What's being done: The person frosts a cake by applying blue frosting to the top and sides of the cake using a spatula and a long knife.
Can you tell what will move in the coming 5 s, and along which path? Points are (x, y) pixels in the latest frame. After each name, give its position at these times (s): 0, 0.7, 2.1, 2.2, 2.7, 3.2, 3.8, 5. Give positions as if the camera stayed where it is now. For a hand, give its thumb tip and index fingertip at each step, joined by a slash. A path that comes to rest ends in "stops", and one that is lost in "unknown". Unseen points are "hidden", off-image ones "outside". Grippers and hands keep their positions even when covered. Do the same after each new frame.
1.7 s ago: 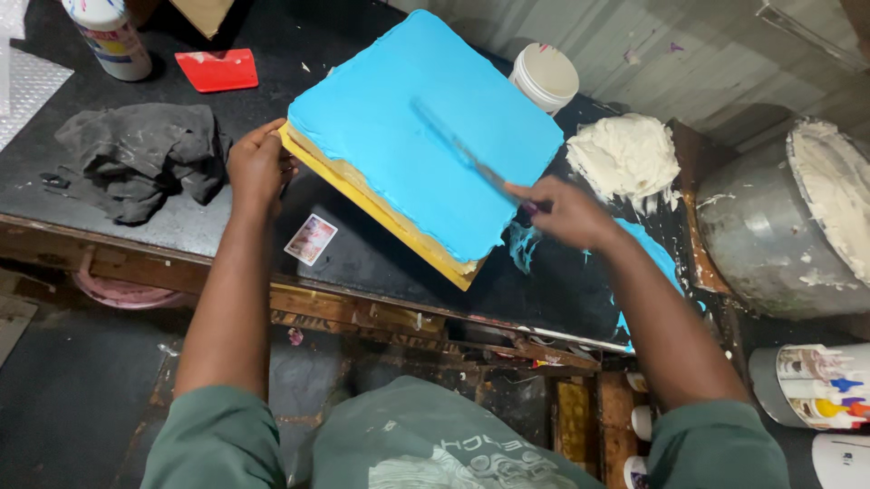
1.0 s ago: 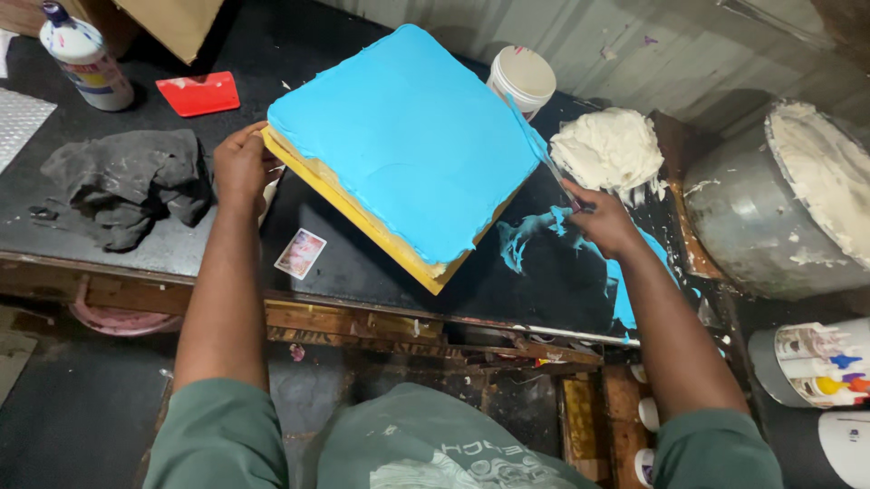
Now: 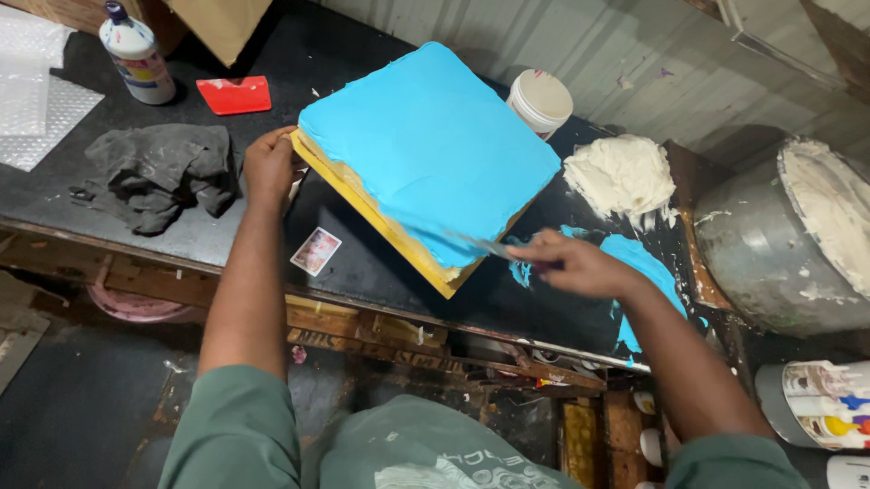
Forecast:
square blue-frosted cake on gold board: (427, 156) (427, 153) (422, 179) (421, 180) (433, 183) (435, 188) (432, 188) (440, 183)
icing spatula with purple handle: (483, 244) (544, 185) (504, 234) (489, 259) (581, 260) (551, 248) (468, 319) (560, 242)
left hand: (286, 137)/(300, 129) (288, 136)/(305, 131) (417, 326)/(385, 284) (433, 339)/(401, 294) (331, 284)/(343, 261) (385, 327)/(375, 288) (411, 339)/(396, 300) (380, 308)/(391, 284)
right hand: (547, 281)/(510, 250) (583, 243)/(564, 204) (547, 300)/(528, 256) (539, 323)/(514, 282) (600, 334)/(596, 288) (578, 314)/(568, 270) (535, 376)/(505, 331) (581, 305)/(573, 263)

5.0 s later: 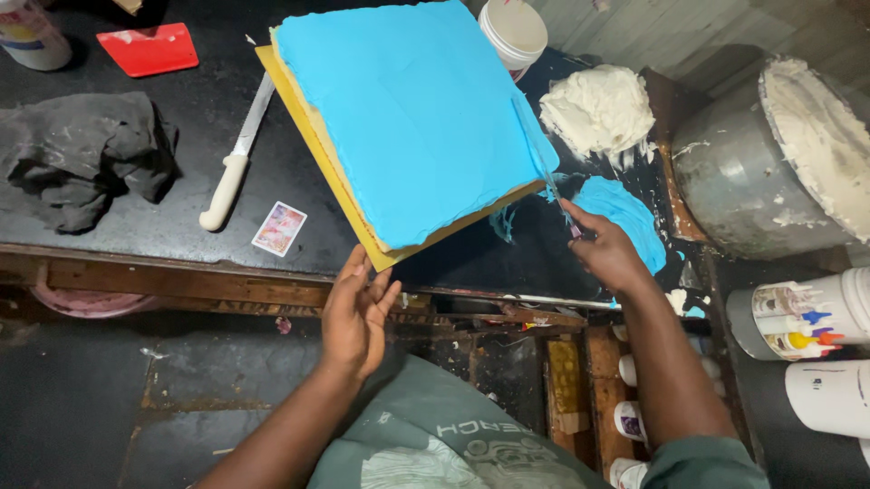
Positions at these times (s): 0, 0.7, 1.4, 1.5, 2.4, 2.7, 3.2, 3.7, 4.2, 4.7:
square blue-frosted cake on gold board: (411, 122) (405, 122) (413, 107) (409, 102) (396, 100) (398, 97) (391, 106) (389, 97) (383, 103) (383, 103)
icing spatula with purple handle: (549, 179) (445, 225) (565, 208) (560, 203) (483, 169) (433, 186) (582, 200) (615, 254) (568, 275) (572, 253)
left hand: (356, 272)/(367, 242) (374, 275)/(376, 248) (279, 220)/(299, 204) (291, 228)/(315, 212) (336, 251)/(345, 222) (329, 248)/(348, 222) (325, 253)/(355, 233) (368, 245)/(396, 235) (369, 260)/(394, 249) (347, 277)/(369, 268)
right hand: (572, 246)/(563, 201) (511, 290)/(478, 244) (578, 283)/(580, 238) (576, 274)/(576, 229) (521, 237)/(504, 188) (488, 255)/(461, 207) (593, 283)/(590, 246) (608, 295)/(611, 273) (572, 311)/(559, 322) (573, 304)/(581, 280)

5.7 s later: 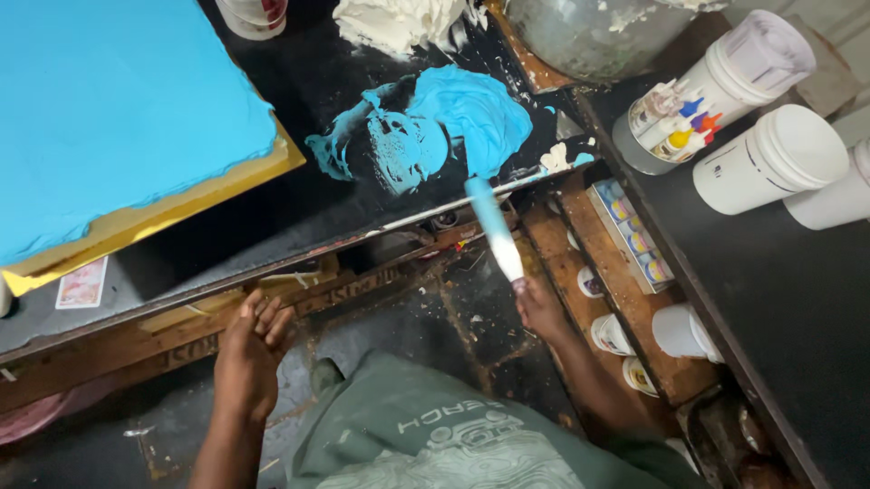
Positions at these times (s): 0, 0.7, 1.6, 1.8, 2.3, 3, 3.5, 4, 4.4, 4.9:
icing spatula with purple handle: (500, 244) (485, 189) (379, 163) (372, 233) (422, 148) (354, 241) (420, 163) (435, 183) (439, 193) (453, 229)
left hand: (245, 308)/(260, 292) (253, 326)/(263, 308) (224, 367)/(232, 348) (224, 365)/(232, 345) (218, 384)/(225, 365) (208, 397)/(219, 378) (244, 341)/(253, 322) (235, 361)/(244, 343) (234, 356)/(244, 338) (239, 344)/(249, 330)
right hand: (519, 288)/(515, 283) (493, 222)/(491, 210) (403, 204)/(405, 182) (403, 262)/(391, 236) (435, 174)/(431, 155) (403, 265)/(385, 242) (440, 200)/(436, 185) (456, 212)/(446, 218) (437, 246)/(440, 233) (448, 275)/(452, 274)

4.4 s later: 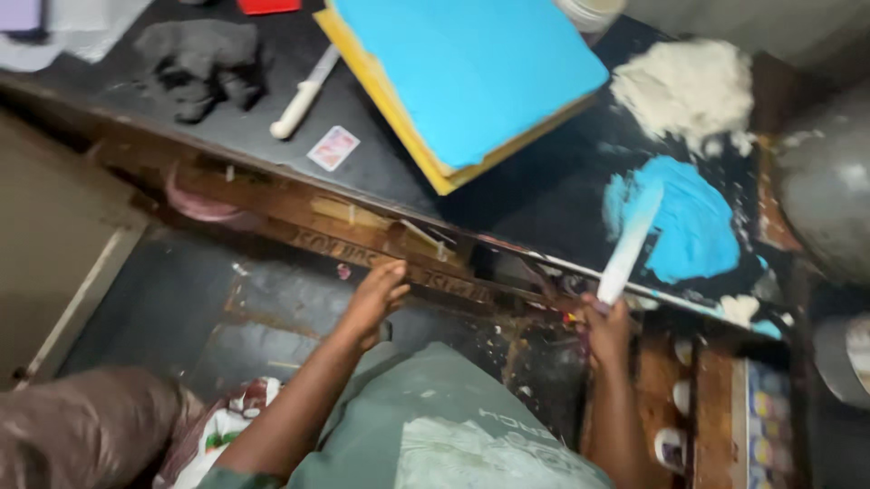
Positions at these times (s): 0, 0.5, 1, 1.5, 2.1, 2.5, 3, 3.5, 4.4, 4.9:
square blue-frosted cake on gold board: (462, 71) (462, 71) (462, 71) (462, 71) (462, 71) (462, 71) (505, 44) (493, 41) (455, 34) (464, 4)
icing spatula with purple handle: (620, 265) (607, 301) (627, 302) (609, 265) (601, 231) (601, 228) (615, 266) (641, 284) hidden hidden
small picture card: (333, 147) (333, 147) (333, 147) (349, 175) (348, 160) (350, 176) stops
left hand: (394, 271)/(401, 264) (404, 266)/(408, 260) (410, 235)/(422, 234) (315, 151)/(321, 154) (308, 144)/(332, 141) outside outside (383, 106)/(396, 98) (353, 142)/(361, 114) (349, 123)/(376, 107)
right hand: (585, 305)/(595, 297) (575, 335)/(576, 338) (596, 331)/(595, 331) (584, 290)/(579, 288) (570, 257)/(570, 254) (571, 255)/(567, 254) (580, 267)/(582, 267) (606, 295)/(607, 284) unknown

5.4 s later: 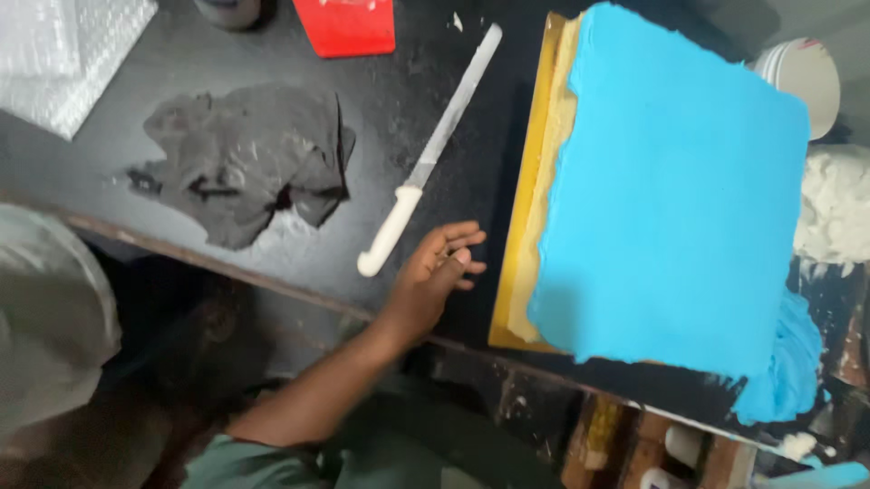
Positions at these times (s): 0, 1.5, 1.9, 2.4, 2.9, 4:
square blue-frosted cake on gold board: (663, 197) (623, 267) (669, 278) (716, 272) (704, 277) (725, 283)
icing spatula with purple handle: (829, 475) outside outside outside outside (671, 469)
left hand: (460, 255)/(469, 233) (500, 364)/(477, 302) (545, 413)/(545, 373) (518, 377)/(520, 355) (507, 353)/(510, 338) (537, 390)/(541, 384)
right hand: (656, 470)/(645, 464) outside outside outside outside outside/(653, 488)

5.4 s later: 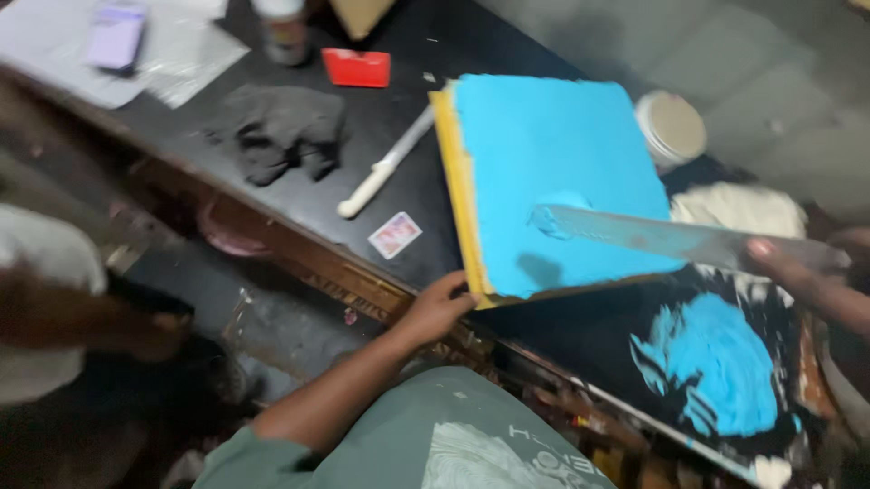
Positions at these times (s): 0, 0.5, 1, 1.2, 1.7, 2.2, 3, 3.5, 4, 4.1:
icing spatula with purple handle: (687, 240) (559, 75) (518, 63) (523, 93) (510, 63) (517, 85) (521, 77) (518, 82) (540, 102) (537, 86)
left hand: (475, 295)/(477, 277) (497, 295)/(498, 273) (497, 300)/(498, 277) (499, 298)/(500, 276) (502, 300)/(503, 277) (501, 301)/(501, 276) (503, 305)/(502, 280) (504, 305)/(505, 280) (502, 300)/(504, 275) (501, 299)/(503, 274)
right hand: (766, 306)/(746, 255) (545, 105)/(525, 90) (507, 91)/(497, 82) (515, 110)/(519, 111) (504, 87)/(500, 82) (519, 116)/(521, 112) (506, 109)/(493, 91) (513, 109)/(514, 106) (527, 132)/(516, 112) (521, 111)/(508, 88)

